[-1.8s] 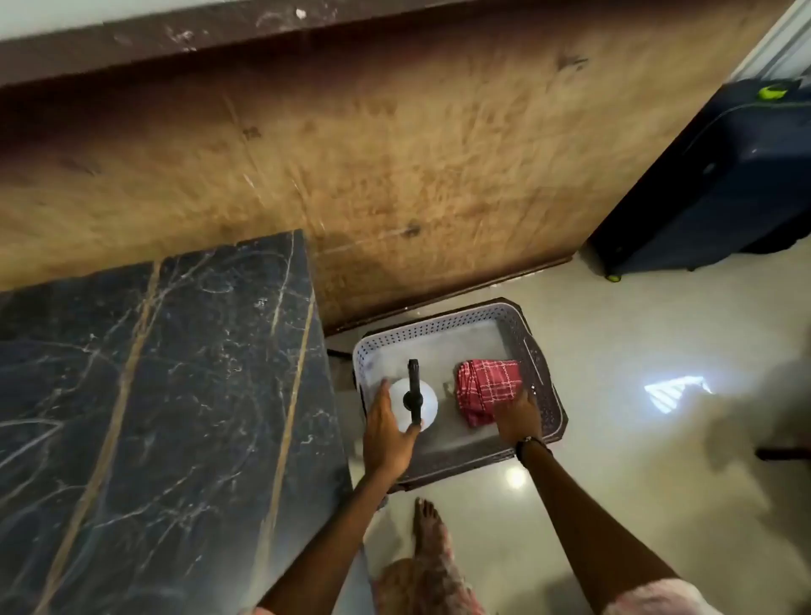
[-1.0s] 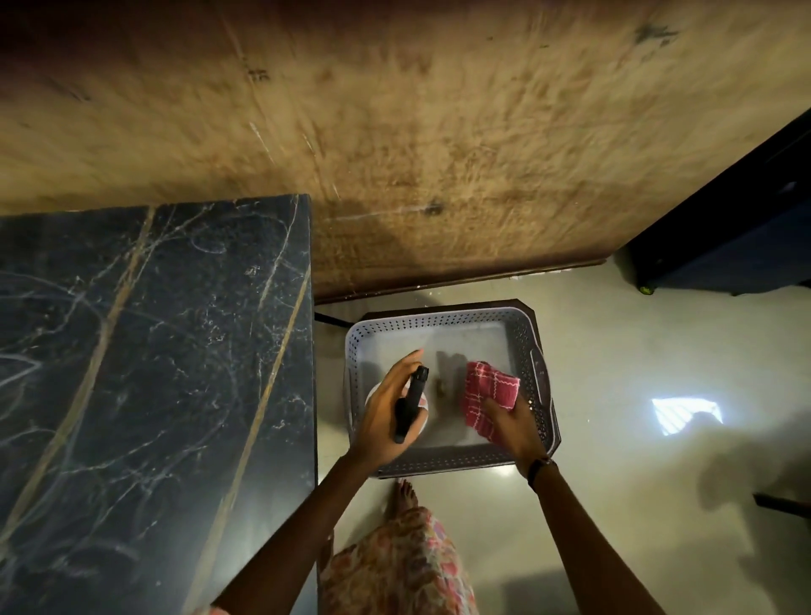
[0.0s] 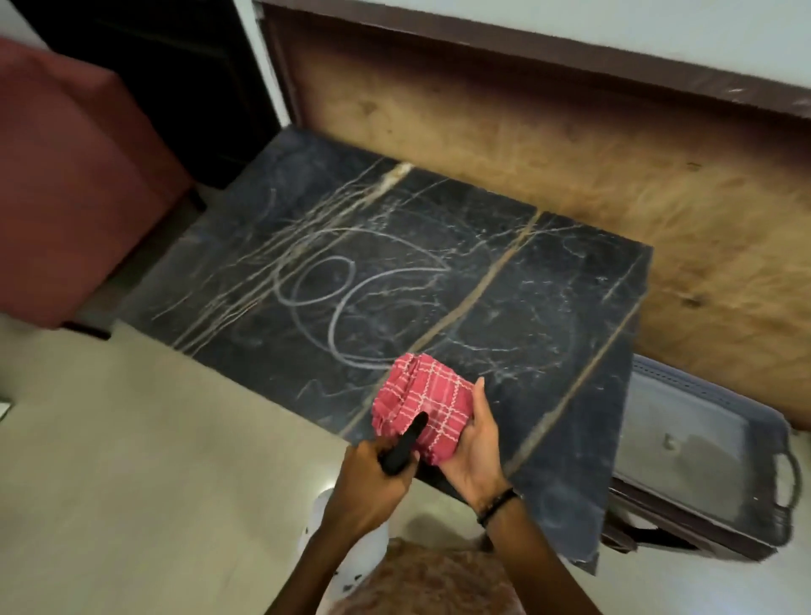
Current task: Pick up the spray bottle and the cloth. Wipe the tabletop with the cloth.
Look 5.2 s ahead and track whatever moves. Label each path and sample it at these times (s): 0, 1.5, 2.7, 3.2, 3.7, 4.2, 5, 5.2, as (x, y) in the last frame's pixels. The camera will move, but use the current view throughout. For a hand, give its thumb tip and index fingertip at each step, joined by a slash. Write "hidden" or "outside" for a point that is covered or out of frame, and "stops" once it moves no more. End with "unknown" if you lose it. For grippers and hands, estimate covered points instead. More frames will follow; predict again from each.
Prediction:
white spray bottle with black trigger: (356, 525) (110, 402) outside outside (5, 301) (33, 281) (82, 239) (93, 229)
red checked cloth: (424, 404) (186, 308) (170, 275) (187, 289) (172, 303) (194, 242) (198, 226) (213, 249)
left hand: (415, 455)/(398, 478) (179, 321)/(179, 325) (47, 263)/(49, 273) (57, 261)/(50, 270) (62, 256)/(60, 265) (88, 238)/(85, 247) (129, 200)/(125, 208) (139, 192)/(135, 198)
right hand: (476, 380)/(426, 382) (224, 269)/(189, 288) (140, 303)/(165, 279) (163, 312)/(188, 285) (145, 328)/(170, 305) (165, 259)/(190, 239) (170, 250)/(189, 230) (191, 275)/(204, 252)

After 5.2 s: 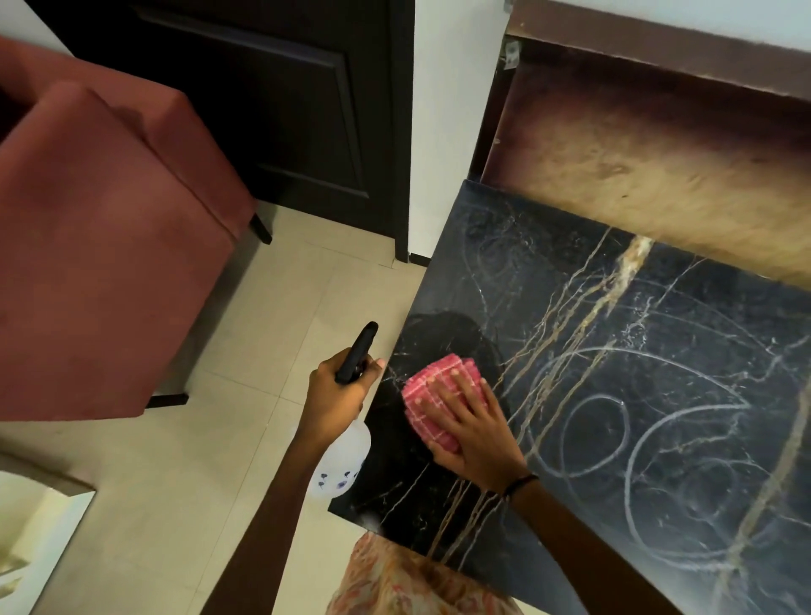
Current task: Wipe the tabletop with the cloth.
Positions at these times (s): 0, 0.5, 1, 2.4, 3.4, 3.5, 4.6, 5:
white spray bottle with black trigger: (341, 436) (369, 410) (418, 384) (430, 318) (441, 318) (442, 319) (447, 322) (453, 334)
red checked cloth: (444, 398) (427, 341) (486, 355) (477, 261) (552, 227) (530, 245) (650, 260) (592, 337)
left hand: (379, 360)/(374, 369) (406, 341)/(400, 348) (482, 315)/(466, 319) (459, 262)/(460, 277) (484, 272)/(484, 279) (484, 273)/(484, 280) (487, 267)/(487, 278) (496, 285)/(500, 291)
right hand: (427, 442)/(424, 397) (405, 387)/(406, 347) (463, 393)/(468, 349) (458, 296)/(458, 259) (514, 246)/(529, 215) (503, 277)/(509, 243) (610, 269)/(630, 243) (564, 367)/(574, 327)

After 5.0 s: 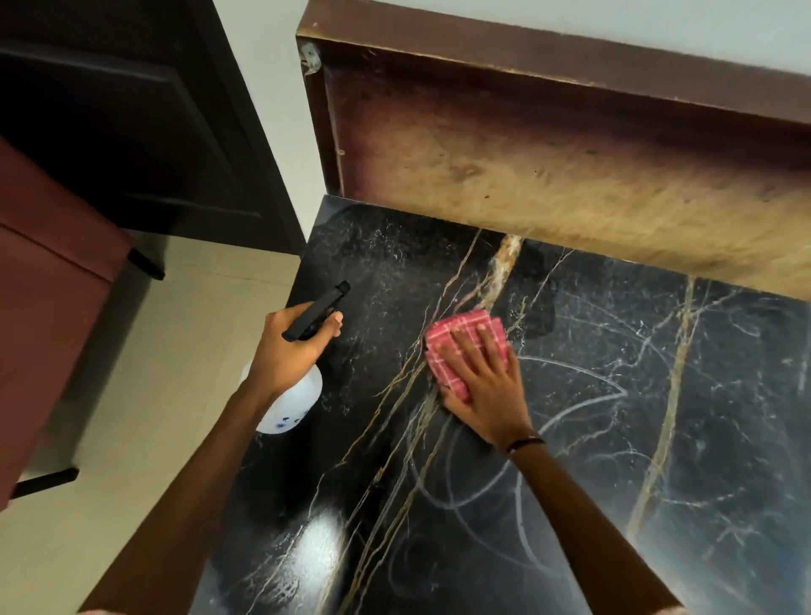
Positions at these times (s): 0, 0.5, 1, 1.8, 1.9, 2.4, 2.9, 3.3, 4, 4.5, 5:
white spray bottle with black trigger: (289, 383) (302, 459) (283, 545) (277, 585) (269, 601) outside outside outside outside outside outside
red checked cloth: (466, 350) (426, 355) (450, 367) (389, 485) (393, 537) (349, 524) (372, 536) (377, 612) outside outside (582, 571)
left hand: (337, 317)/(342, 323) (349, 384)/(354, 395) (331, 461)/(338, 465) (334, 497)/(337, 506) (322, 514)/(327, 516) outside outside outside outside outside (537, 597)/(540, 590)
right hand: (441, 387)/(449, 341) (397, 393)/(403, 349) (407, 394)/(425, 351) (356, 536)/(363, 477) (370, 595)/(370, 534) (318, 587)/(323, 520) (339, 593)/(346, 530) outside outside outside outside/(548, 564)

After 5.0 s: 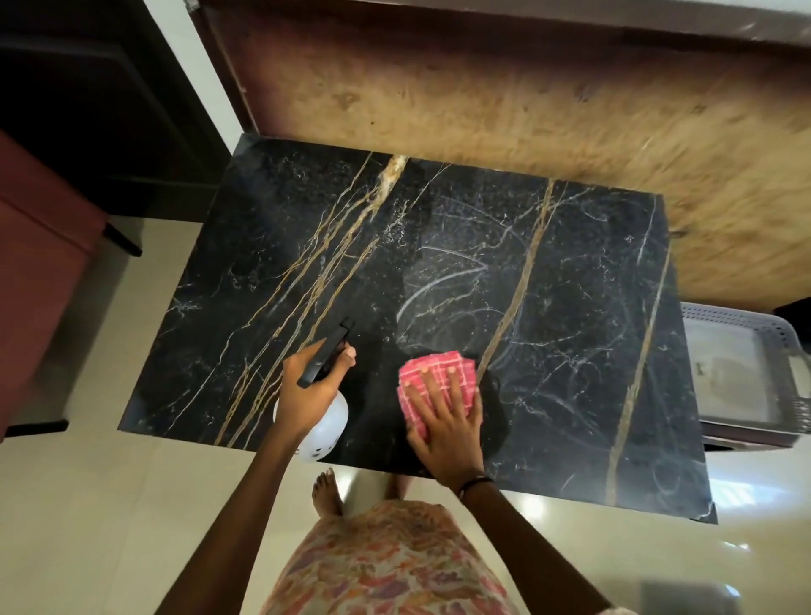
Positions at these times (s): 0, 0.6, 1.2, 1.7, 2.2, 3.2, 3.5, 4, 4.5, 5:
white spray bottle with black trigger: (317, 410) (340, 384) (356, 311) (358, 283) (357, 278) (360, 277) (359, 267) (362, 272) (413, 272) (475, 262)
red checked cloth: (437, 391) (443, 349) (452, 285) (475, 272) (472, 265) (400, 172) (457, 179) (418, 205) (469, 186) (526, 179)
left hand: (350, 353)/(355, 351) (376, 329)/(380, 333) (391, 265)/(393, 271) (393, 239)/(394, 253) (395, 231)/(396, 243) (394, 233)/(393, 244) (396, 223)/(395, 241) (401, 228)/(397, 244) (437, 225)/(436, 243) (506, 221)/(503, 235)
right hand: (411, 430)/(413, 390) (416, 382)/(421, 347) (418, 306)/(432, 278) (442, 294)/(457, 265) (451, 291)/(457, 264) (377, 198)/(383, 176) (434, 202)/(442, 179) (408, 237)/(404, 211) (453, 212)/(450, 190) (501, 202)/(504, 176)

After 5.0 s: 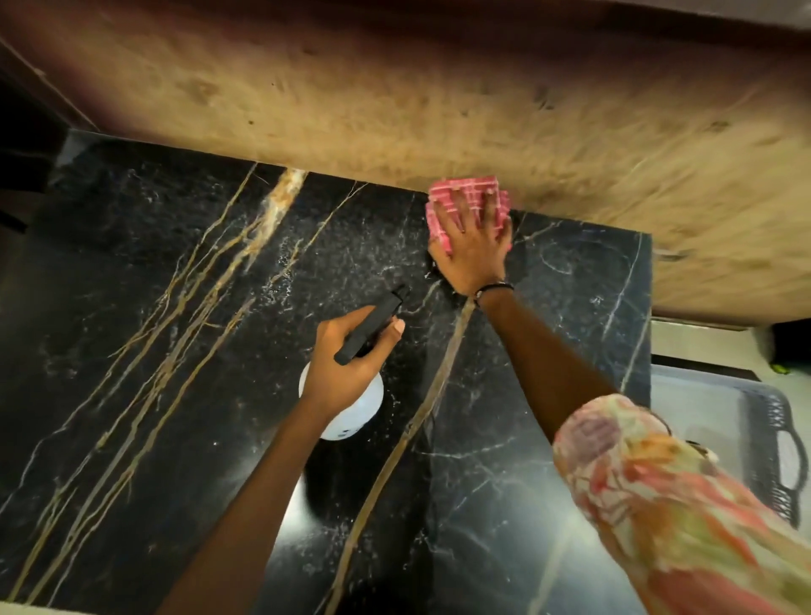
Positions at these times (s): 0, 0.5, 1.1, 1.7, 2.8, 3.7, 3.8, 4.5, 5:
white spray bottle with black trigger: (346, 387) (364, 382) (376, 385) (377, 390) (377, 510) (373, 522) (371, 521) outside outside
red checked cloth: (468, 212) (563, 229) (590, 246) (621, 294) (579, 381) (425, 365) (428, 431) (502, 500) (545, 467)
left hand: (399, 322)/(398, 335) (411, 311)/(408, 324) (421, 311)/(419, 323) (428, 317)/(426, 329) (421, 427)/(423, 439) (422, 435)/(416, 458) (420, 436)/(411, 458) (416, 542)/(415, 547) (453, 594)/(451, 589)
right hand: (431, 242)/(439, 203) (516, 245)/(539, 210) (543, 267)/(562, 230) (578, 315)/(590, 278) (543, 414)/(551, 367) (402, 409)/(394, 369) (408, 480)/(398, 433) (476, 546)/(476, 497) (512, 504)/(518, 452)

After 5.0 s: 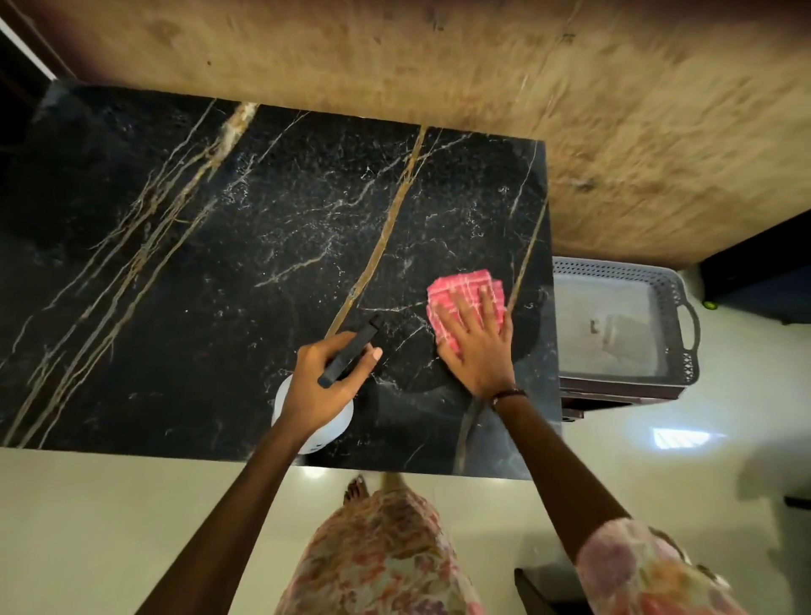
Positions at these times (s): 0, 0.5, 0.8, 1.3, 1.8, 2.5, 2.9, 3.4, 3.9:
white spray bottle with black trigger: (318, 404) (321, 404) (314, 420) (270, 497) (242, 536) (320, 524) (377, 548) (412, 536) (410, 551)
red checked cloth: (465, 308) (527, 283) (446, 392) (355, 380) (521, 384) (477, 419) (551, 369) (554, 459) (556, 443)
left hand: (376, 351)/(376, 352) (380, 350)/(375, 352) (375, 369)/(370, 368) (322, 425)/(323, 423) (294, 461)/(298, 460) (360, 450)/(364, 446) (408, 458)/(422, 470) (444, 457)/(451, 457) (437, 467)/(446, 473)
right hand: (442, 341)/(444, 302) (487, 300)/(498, 269) (429, 435)/(421, 398) (330, 424)/(325, 387) (493, 412)/(500, 369) (458, 462)/(452, 420) (524, 391)/(540, 355) (530, 485)/(536, 449) (562, 430)/(569, 410)

